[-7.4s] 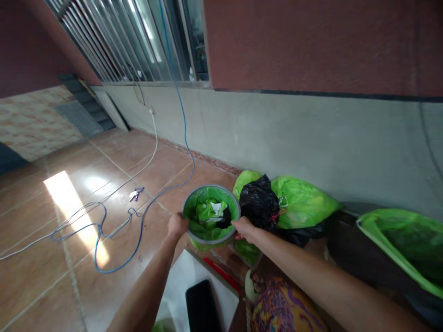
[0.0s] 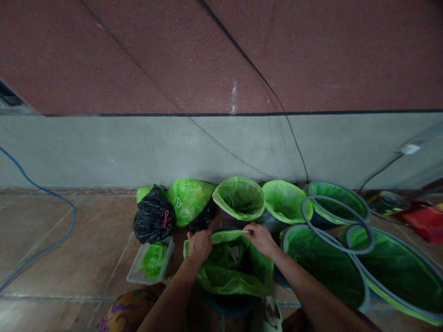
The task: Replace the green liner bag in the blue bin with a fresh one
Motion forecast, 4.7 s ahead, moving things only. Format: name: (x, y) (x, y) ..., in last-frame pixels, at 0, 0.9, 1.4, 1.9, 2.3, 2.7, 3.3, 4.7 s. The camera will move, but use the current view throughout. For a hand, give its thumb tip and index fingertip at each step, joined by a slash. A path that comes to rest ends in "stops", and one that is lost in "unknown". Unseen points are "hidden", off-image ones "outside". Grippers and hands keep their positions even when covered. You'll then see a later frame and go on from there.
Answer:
green drawstring liner bag with trash: (230, 261) (230, 256) (232, 258) (234, 264) (234, 269) (233, 265) (245, 295) (234, 278)
left hand: (210, 239)/(212, 237) (242, 310)/(239, 282) (240, 305)/(240, 303) (234, 326)/(236, 318) (201, 285)/(196, 266) (198, 258)/(196, 263) (230, 238)/(231, 239) (246, 254)/(246, 260)
right hand: (247, 234)/(243, 235) (260, 260)/(260, 255) (263, 248)/(260, 245) (264, 248)/(261, 247) (262, 246)/(262, 244) (268, 246)/(264, 240) (242, 249)/(235, 225) (233, 222)/(230, 213)

